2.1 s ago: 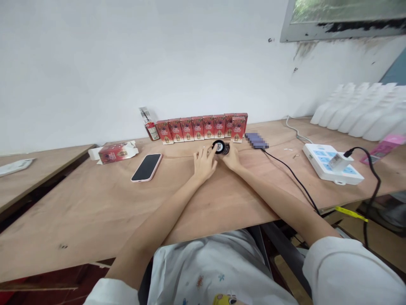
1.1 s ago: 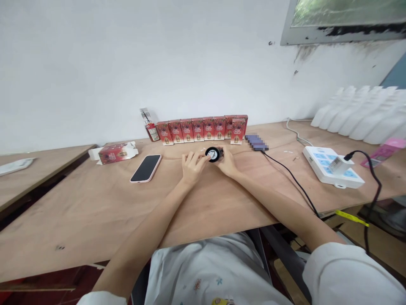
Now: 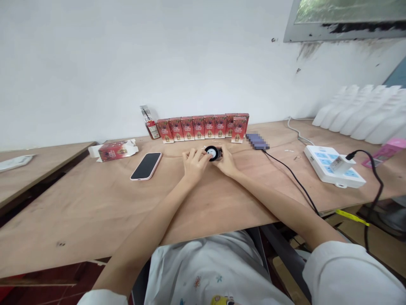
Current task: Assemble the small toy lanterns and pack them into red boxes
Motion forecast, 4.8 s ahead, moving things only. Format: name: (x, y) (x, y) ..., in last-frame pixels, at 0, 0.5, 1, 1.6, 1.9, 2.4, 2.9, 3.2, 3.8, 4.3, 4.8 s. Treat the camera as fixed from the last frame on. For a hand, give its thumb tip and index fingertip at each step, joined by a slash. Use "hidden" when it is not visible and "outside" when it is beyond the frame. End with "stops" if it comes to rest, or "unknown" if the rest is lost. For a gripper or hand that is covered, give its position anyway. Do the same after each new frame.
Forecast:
small black toy lantern: (214, 153) (209, 154) (186, 150) (184, 151) (183, 151) (183, 151) (186, 152) (187, 153) (187, 153) (188, 153) (191, 154)
left hand: (211, 156)/(211, 157) (210, 155)/(208, 151) (184, 150)/(183, 142) (183, 153)/(180, 143) (182, 153)/(178, 141) (182, 151)/(179, 143) (185, 150)/(184, 147) (186, 151)/(185, 145) (187, 151)/(186, 144) (188, 154)/(188, 145) (192, 156)/(192, 147)
right hand: (210, 159)/(214, 150) (209, 161)/(211, 150) (219, 150)/(216, 140) (203, 150)/(201, 151) (202, 152)/(202, 152) (205, 150)/(204, 150) (209, 167)/(209, 168) (206, 168)/(201, 170) (209, 170)/(203, 171) (210, 169)/(203, 166) (205, 160)/(204, 159)

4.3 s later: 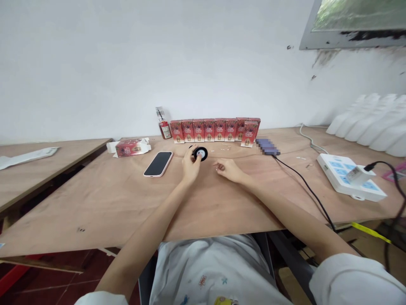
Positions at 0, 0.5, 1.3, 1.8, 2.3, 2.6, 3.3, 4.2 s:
small black toy lantern: (199, 153) (202, 155) (206, 156) (208, 157) (208, 155) (209, 155) (210, 155) (202, 152)
left hand: (199, 155)/(200, 146) (203, 157)/(204, 148) (209, 161)/(209, 151) (213, 162)/(213, 152) (215, 162)/(215, 152) (215, 162)/(215, 153) (216, 163)/(218, 154) (205, 155)/(204, 150)
right hand: (219, 171)/(212, 167) (215, 161)/(214, 160) (213, 160)/(213, 159) (215, 160)/(218, 159) (217, 158)/(222, 157) (216, 159)/(220, 157) (215, 160)/(219, 158) (225, 151)/(225, 151)

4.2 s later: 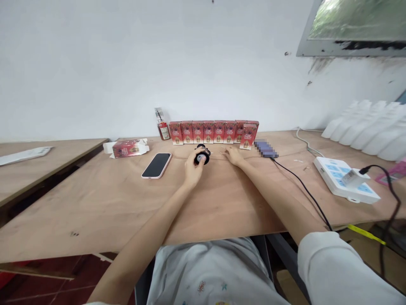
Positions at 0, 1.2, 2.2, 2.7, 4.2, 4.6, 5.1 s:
small black toy lantern: (202, 154) (204, 163) (206, 163) (206, 162) (209, 160) (205, 155) (221, 157)
left hand: (205, 157)/(204, 151) (197, 157)/(195, 159) (199, 155)/(199, 159) unknown
right hand: (224, 153)/(224, 153) (217, 169)/(217, 153) (215, 173)/(214, 155) (215, 171)/(214, 155) (223, 164)/(220, 153) (211, 173)/(204, 159) (217, 160)/(220, 152)

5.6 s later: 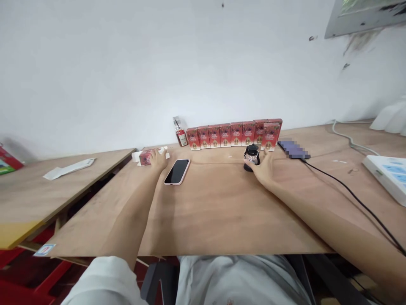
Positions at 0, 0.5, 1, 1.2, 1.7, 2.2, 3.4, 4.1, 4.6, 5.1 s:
red cardboard box with white flaps: (148, 157) (176, 151) (222, 167) (225, 166) (222, 169) (222, 173) stops
left hand: (166, 157)/(166, 152) (193, 158)/(194, 158) (237, 186)/(239, 183) (233, 180)/(234, 173) (230, 176)/(230, 171) (227, 177)/(228, 173) (227, 179)/(224, 168) (233, 185)/(228, 171) (232, 185)/(228, 172) (233, 190)/(226, 171)
right hand: (247, 160)/(262, 148) (230, 178)/(229, 162) (238, 168)/(235, 164) (239, 165)/(234, 162) (234, 169)/(228, 166) (234, 170)/(227, 167) (231, 176)/(229, 171) (230, 176)/(232, 171) (229, 177)/(232, 172) (230, 179)/(232, 175)

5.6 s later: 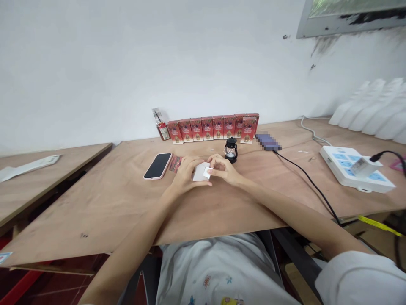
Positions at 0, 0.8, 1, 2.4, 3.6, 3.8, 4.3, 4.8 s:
left hand: (211, 186)/(204, 162) (210, 192)/(206, 168) (210, 193)/(207, 168) (206, 181)/(203, 153) (207, 179)/(202, 155) (207, 176)/(200, 153) (209, 177)/(203, 156) (210, 177)/(205, 157)
right hand: (207, 173)/(213, 171) (206, 177)/(215, 174) (206, 178)/(214, 175) (209, 164)/(214, 164) (212, 162)/(214, 165) (211, 158)/(213, 160) (206, 162)/(210, 159) (206, 165)/(210, 158)

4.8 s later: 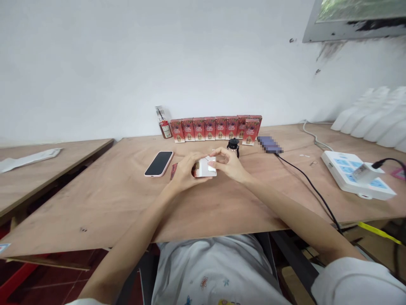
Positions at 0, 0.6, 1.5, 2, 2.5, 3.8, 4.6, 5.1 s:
small black toy lantern: (233, 147) (233, 147) (233, 147) (233, 147) (233, 147) (207, 142) (209, 161) hidden
red cardboard box with white flaps: (201, 167) (202, 167) (203, 168) (203, 167) (193, 160) (209, 167) (211, 169) (209, 171)
left hand: (211, 177)/(207, 157) (212, 178)/(206, 162) (213, 178)/(206, 164) (213, 179)/(203, 154) (198, 159)/(186, 141) (213, 173)/(197, 154) (212, 177)/(208, 155) (211, 177)/(206, 148)
right hand: (208, 164)/(212, 158) (209, 163)/(212, 157) (206, 165)/(211, 158) (209, 164)/(206, 155) (204, 185)/(196, 181) (206, 149)/(211, 125) (216, 143)/(214, 130) (209, 154)/(204, 140)

